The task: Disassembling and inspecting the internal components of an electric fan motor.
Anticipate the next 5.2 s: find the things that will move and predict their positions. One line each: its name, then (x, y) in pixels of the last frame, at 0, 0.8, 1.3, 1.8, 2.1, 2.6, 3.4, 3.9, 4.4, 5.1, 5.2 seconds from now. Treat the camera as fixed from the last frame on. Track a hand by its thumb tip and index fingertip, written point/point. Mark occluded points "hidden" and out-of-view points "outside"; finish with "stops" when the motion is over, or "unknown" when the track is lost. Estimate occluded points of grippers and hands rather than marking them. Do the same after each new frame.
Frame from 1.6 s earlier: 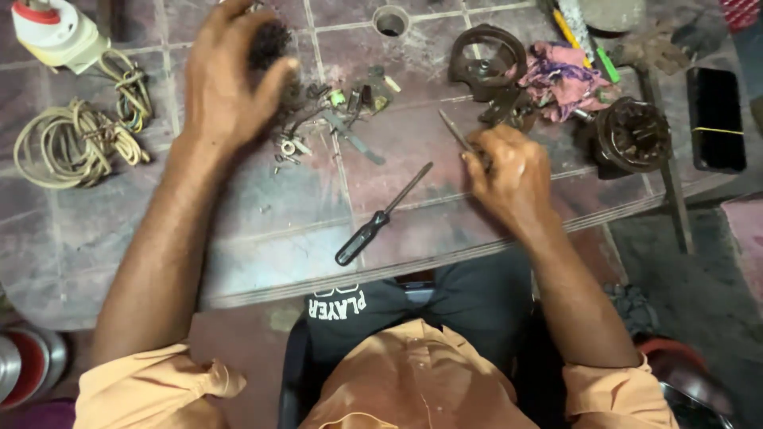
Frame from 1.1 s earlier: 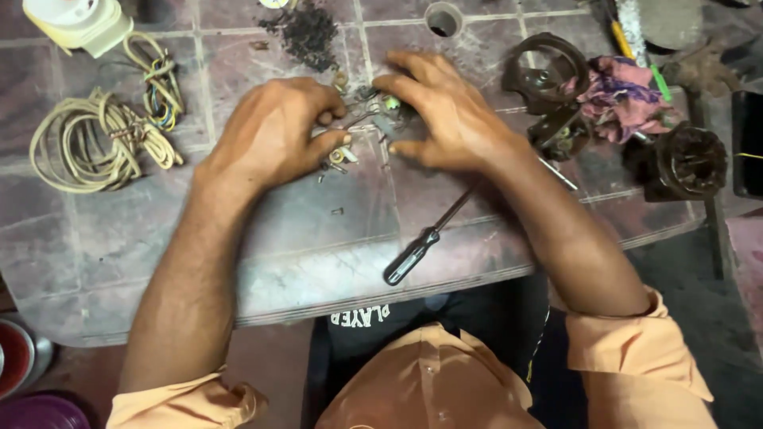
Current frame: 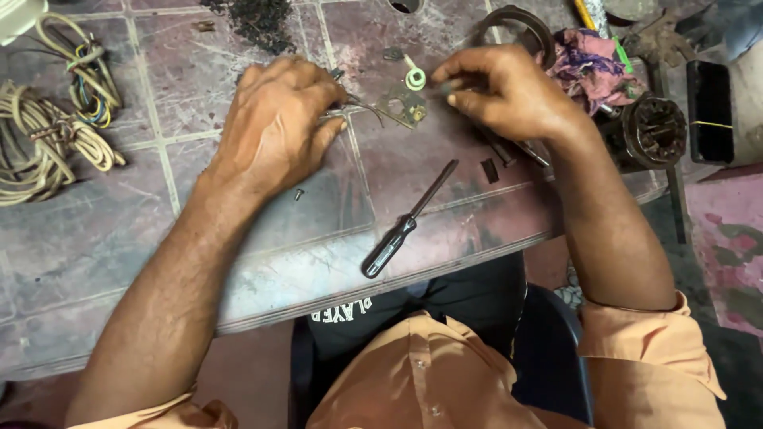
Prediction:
green plastic ring: (415, 79) (415, 79) (415, 79) (417, 78) hidden hidden (524, 49) stops
flat olive-grey plate: (404, 110) (408, 50) (416, 39) (408, 71) (540, 32) hidden hidden hidden hidden hidden hidden
yellow bushing: (301, 141) (301, 141) (301, 141) (301, 141) (301, 141) (301, 141) (301, 141) (301, 141) (412, 87) hidden hidden
yellow bushing: (293, 59) (293, 59) (293, 59) (293, 59) (293, 59) (293, 59) (324, 87) (343, 105) (394, 72) hidden hidden
left hand: (339, 125)/(338, 97) (318, 94)/(308, 67) (307, 72)/(294, 44) (305, 83)/(300, 58) (307, 80)/(299, 54) (222, 24)/(209, 8) (249, 74)/(250, 56) (256, 42)/(270, 60) (300, 93)/(302, 84) (302, 110)/(312, 99) (300, 109)/(310, 100)
right hand: (462, 84)/(450, 67) (435, 71)/(434, 48) (428, 58)/(437, 48) (426, 83)/(429, 41) (535, 55)/(543, 15) (489, 18)/(488, 9) (346, 57)/(331, 46) (320, 122)/(313, 106) (383, 58)/(375, 64) (396, 98)/(389, 81) (389, 76)/(380, 58)

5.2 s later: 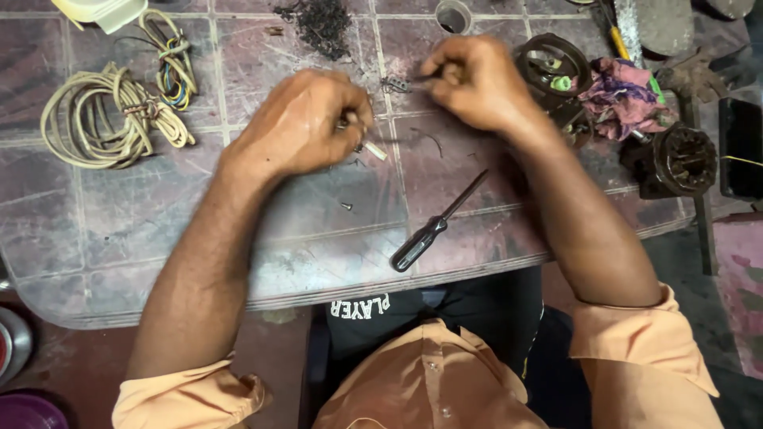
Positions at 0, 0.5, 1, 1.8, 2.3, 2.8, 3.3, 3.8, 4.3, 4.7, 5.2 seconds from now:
yellow bushing: hidden hidden (446, 131) hidden hidden hidden hidden (558, 61) stops
yellow bushing: hidden hidden (470, 145) hidden hidden hidden hidden hidden hidden hidden (520, 95)
curved wire with white sleeve: (385, 126) (399, 164) stops
left hand: (355, 120)/(364, 113) (314, 69)/(325, 49) (419, 119)/(416, 51) (397, 79)/(375, 32) (362, 52)/(351, 24) (310, 43)/(297, 29) (321, 56)/(303, 33) (292, 52)/(283, 39) (316, 96)/(328, 79) (292, 84)/(304, 70) (334, 120)/(358, 99)
right hand: (434, 97)/(427, 81) (433, 60)/(434, 62) (457, 92)/(438, 109) (580, 87)/(561, 74) (582, 81)/(564, 63) (505, 96)/(481, 84) (505, 112)/(487, 100) (454, 82)/(441, 69) (452, 70)/(430, 56) (426, 79)/(402, 72) (412, 96)/(388, 90)

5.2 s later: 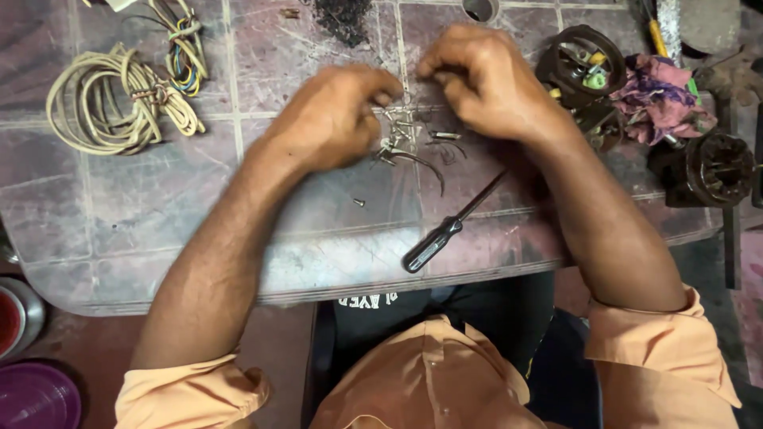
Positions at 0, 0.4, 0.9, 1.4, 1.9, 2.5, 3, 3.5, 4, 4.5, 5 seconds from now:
bunch of small screws: (399, 129) (399, 129) (399, 129) (399, 129) (500, 113) (486, 110) (474, 107) (465, 111) (457, 114) (477, 114) (466, 120)
left hand: (362, 111)/(389, 90) (364, 116)/(374, 101) (398, 130)/(412, 114) (386, 137)/(411, 120) (377, 87)/(392, 76) (391, 118)/(398, 104) (359, 45)/(373, 50) (384, 119)/(386, 103) (382, 124)/(380, 119) (402, 77)/(396, 89) (384, 129)/(382, 126)
right hand: (446, 90)/(421, 83) (459, 126)/(443, 115) (440, 147)/(435, 140) (447, 118)/(442, 105) (476, 92)/(471, 87) (431, 113)/(428, 107) (456, 79)/(446, 79) (423, 137)/(423, 133) (422, 131)/(419, 126) (437, 110)/(438, 106) (412, 133)/(413, 135)

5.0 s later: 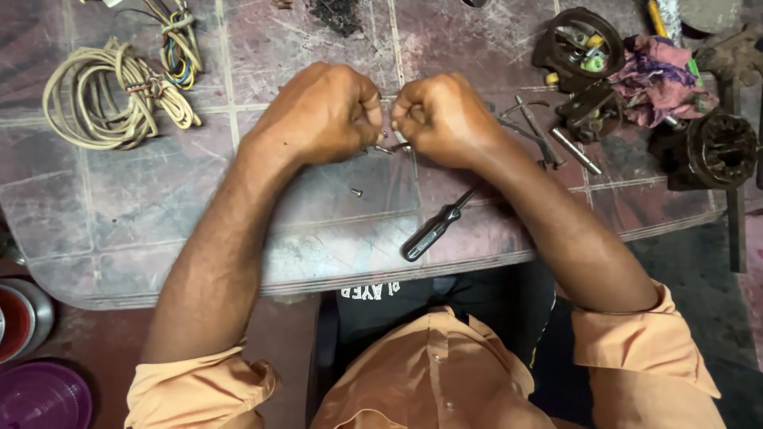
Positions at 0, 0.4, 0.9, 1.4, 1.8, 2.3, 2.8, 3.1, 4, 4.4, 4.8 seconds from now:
bunch of small screws: (449, 108) (441, 113) (431, 115) (440, 114) (440, 119) (439, 124) hidden hidden hidden hidden hidden
curved wire with white sleeve: (397, 147) (400, 144) (394, 146) (387, 148) (408, 163) stops
left hand: (371, 122)/(369, 119) (364, 149)/(369, 139) (371, 113)/(364, 114) (361, 90)/(356, 102) (354, 148)/(341, 138) (361, 110)/(352, 112) (365, 23)/(371, 75) (353, 16)/(365, 51) (441, 101)/(432, 48) (419, 128)/(417, 120) (391, 146)/(392, 132)
right hand: (402, 125)/(402, 127) (413, 124)/(410, 119) (404, 134)/(398, 130) (401, 123)/(397, 119) (389, 153)/(387, 141) (421, 136)/(415, 138) (369, 188)/(366, 182) (416, 126)/(407, 130) (591, 134)/(574, 168) (585, 182)/(567, 216) (575, 188)/(556, 224)

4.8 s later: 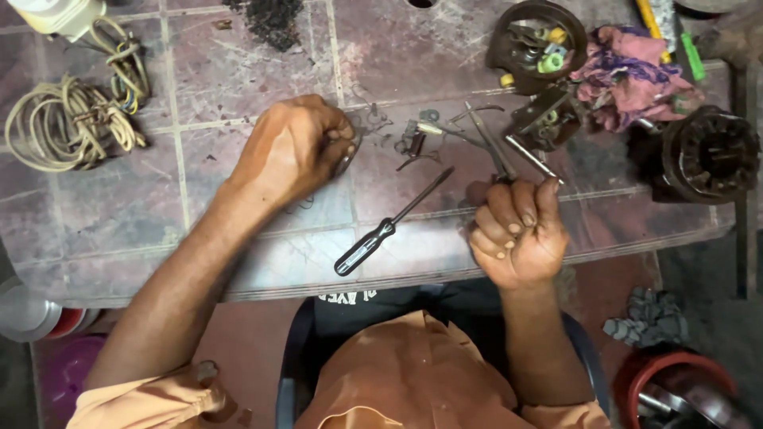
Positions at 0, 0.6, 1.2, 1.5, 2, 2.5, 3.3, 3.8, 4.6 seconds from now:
small brass brush holder: (415, 144) (391, 136) (369, 130) (360, 127) hidden hidden hidden hidden hidden
left hand: (345, 145)/(346, 130) (427, 144)/(433, 136) (384, 133)/(402, 105) (346, 109)/(369, 94) (357, 128)/(368, 116) (378, 132)/(382, 125) (422, 116)/(432, 103) (433, 130)/(439, 113) (318, 176)/(328, 149)
right hand: (555, 181)/(532, 222) (538, 174)/(509, 198) (539, 177)/(513, 195) (539, 179)/(510, 198) (539, 180)/(512, 198) (536, 180)/(508, 198) (530, 173)/(481, 155) (539, 176)/(487, 153) (523, 183)/(506, 185)

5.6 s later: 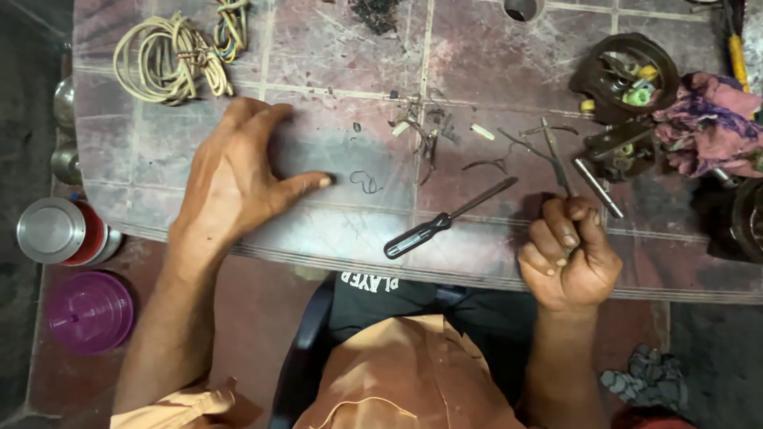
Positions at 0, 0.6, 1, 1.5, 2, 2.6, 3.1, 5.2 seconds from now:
bunch of small screws: hidden hidden (581, 249) (599, 249) (601, 251) (590, 254) hidden (551, 176)
left hand: (320, 172)/(294, 114) (406, 228)/(404, 164) (425, 178)/(454, 149) (533, 150)/(551, 124) (440, 106)/(453, 78) (428, 119)/(449, 105) (354, 210)/(373, 202) outside
right hand: (597, 215)/(580, 224) (604, 219)/(587, 223) (606, 223)/(588, 221) (639, 227)/(608, 236) (642, 228)/(609, 237) (639, 230)/(600, 243) (631, 233)/(596, 249) (571, 143)/(544, 147)

